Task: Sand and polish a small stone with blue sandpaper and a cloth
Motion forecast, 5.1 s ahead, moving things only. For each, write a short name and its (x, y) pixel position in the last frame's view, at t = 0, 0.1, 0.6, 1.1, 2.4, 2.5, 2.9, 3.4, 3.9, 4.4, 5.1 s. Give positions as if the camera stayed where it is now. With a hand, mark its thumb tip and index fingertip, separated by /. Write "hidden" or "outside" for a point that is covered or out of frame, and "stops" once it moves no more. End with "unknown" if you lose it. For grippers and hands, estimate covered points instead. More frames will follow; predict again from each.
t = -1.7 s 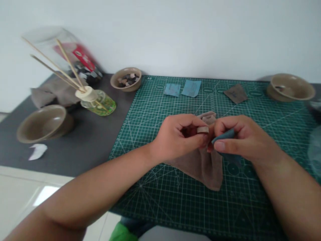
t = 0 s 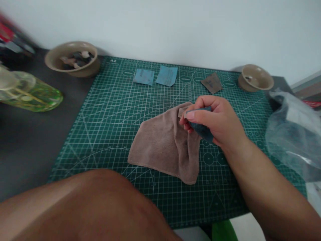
small beige stone: (183, 117) (183, 116) (184, 115) (186, 111) hidden hidden (183, 134) (179, 137) (182, 133) (180, 130) (178, 133)
blue sandpaper piece: (201, 127) (202, 126) (205, 126) (206, 124) (194, 141) (196, 142) (212, 144) (203, 146) (212, 148) (209, 146) (203, 148)
right hand: (184, 116)/(196, 120) (184, 115)/(197, 120) (187, 112)/(198, 118) (189, 109)/(199, 114) (172, 138)/(190, 131) (172, 140)/(193, 132) (188, 139)/(203, 131) (181, 144)/(198, 135) (188, 144)/(207, 134) (189, 142)/(207, 132) (180, 146)/(200, 136)

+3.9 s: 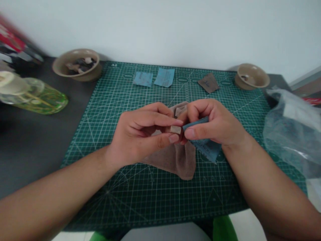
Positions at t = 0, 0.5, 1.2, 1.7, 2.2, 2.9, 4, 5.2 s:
blue sandpaper piece: (204, 142) (201, 140) (197, 143) (192, 141) (190, 140) (191, 141) (191, 144) (191, 145)
left hand: (183, 140)/(187, 127) (182, 137)/(185, 129) (178, 133)/(185, 128) (180, 133)/(184, 127) (176, 131)/(181, 128) (178, 134)/(181, 135) (176, 135)/(181, 138) (176, 135)/(179, 140)
right hand: (180, 139)/(200, 130) (181, 136)/(200, 128) (174, 141)/(194, 132) (171, 139)/(191, 130) (171, 137)/(183, 123) (172, 138)/(173, 125) (171, 139)/(174, 127) (171, 139)/(175, 127)

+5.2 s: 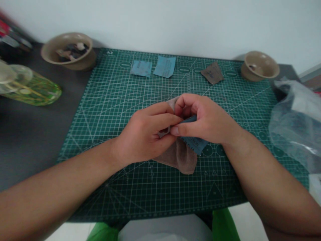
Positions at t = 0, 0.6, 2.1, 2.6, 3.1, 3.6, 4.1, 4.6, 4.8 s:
blue sandpaper piece: (193, 139) (192, 138) (212, 155) (207, 154) (205, 154) stops
left hand: (177, 128)/(180, 133) (179, 129)/(183, 129) (184, 156)/(192, 144) (183, 152)/(193, 141) (183, 152)/(193, 142) (186, 153)/(190, 144) stops
right hand: (172, 132)/(176, 120) (171, 132)/(176, 118) (182, 160)/(184, 151) (180, 161)/(181, 148) (180, 161)/(182, 148) stops

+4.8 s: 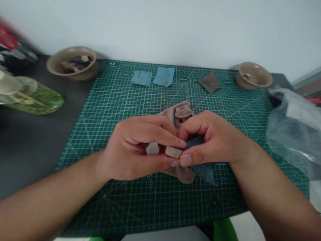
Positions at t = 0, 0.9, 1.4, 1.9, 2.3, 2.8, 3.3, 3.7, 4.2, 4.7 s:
small beige stone: (173, 152) (171, 125) (173, 122) (174, 125) (174, 130) (175, 137) (175, 146) (174, 140) (174, 128) (175, 126)
blue sandpaper piece: (202, 165) (197, 132) (195, 124) (193, 126) (186, 124) (190, 128) (199, 134) (203, 130) (203, 106) (227, 86)
left hand: (183, 161)/(188, 155) (179, 132)/(181, 128) (176, 129)/(180, 127) (175, 130)/(180, 129) (174, 134)/(173, 138) (178, 140)/(178, 143) (182, 157)/(188, 149) (181, 151)/(188, 139) (177, 137)/(184, 126) (179, 136)/(185, 127)
right hand: (176, 171)/(180, 159) (175, 127)/(182, 122) (176, 123)/(181, 120) (171, 123)/(179, 120) (168, 132)/(175, 125) (172, 141)/(181, 133) (177, 156)/(193, 141) (181, 154)/(192, 135) (192, 104)/(194, 94) (222, 90)/(222, 81)

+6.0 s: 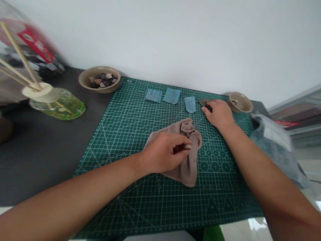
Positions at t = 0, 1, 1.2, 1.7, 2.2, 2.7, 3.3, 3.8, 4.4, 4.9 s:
small beige stone: (188, 146) (189, 148) (190, 150) (191, 150) (189, 150) (189, 148) (181, 143) (183, 143) (183, 144) hidden
blue sandpaper piece: (172, 96) (172, 96) (172, 96) (168, 98) (165, 98) (213, 122) (197, 141) (198, 135) (194, 136) (191, 139)
left hand: (186, 151)/(193, 148) (187, 152)/(190, 155) (188, 154)/(190, 158) (188, 155)/(190, 158) (187, 154)/(190, 157) (186, 151)/(193, 150) (185, 144)/(186, 146) (182, 143)/(188, 145) (179, 144)/(183, 146) (180, 146)/(178, 151)
right hand: (203, 108)/(205, 107) (199, 98)/(197, 91) (200, 98)/(200, 93) (181, 92)/(178, 85) (176, 98)/(172, 91) (215, 116)/(217, 115) (194, 143)/(198, 133) (188, 141)/(191, 136) (182, 145)/(185, 134) (181, 147)/(182, 136)

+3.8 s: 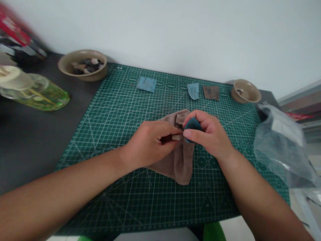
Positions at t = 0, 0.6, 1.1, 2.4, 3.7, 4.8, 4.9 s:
blue sandpaper piece: (193, 127) (189, 129) (186, 132) (190, 127) (188, 133) (192, 140) (189, 141)
left hand: (175, 137)/(181, 140) (172, 138)/(177, 140) (173, 140)/(171, 146) (177, 137)/(181, 137) (178, 144)/(173, 151) (181, 153)/(180, 155) (181, 151)/(173, 158)
right hand: (181, 134)/(185, 129) (175, 139)/(179, 126) (174, 142)/(175, 128) (174, 140)/(179, 125) (172, 147)/(180, 136) (177, 160)/(188, 144) (173, 158)/(186, 144)

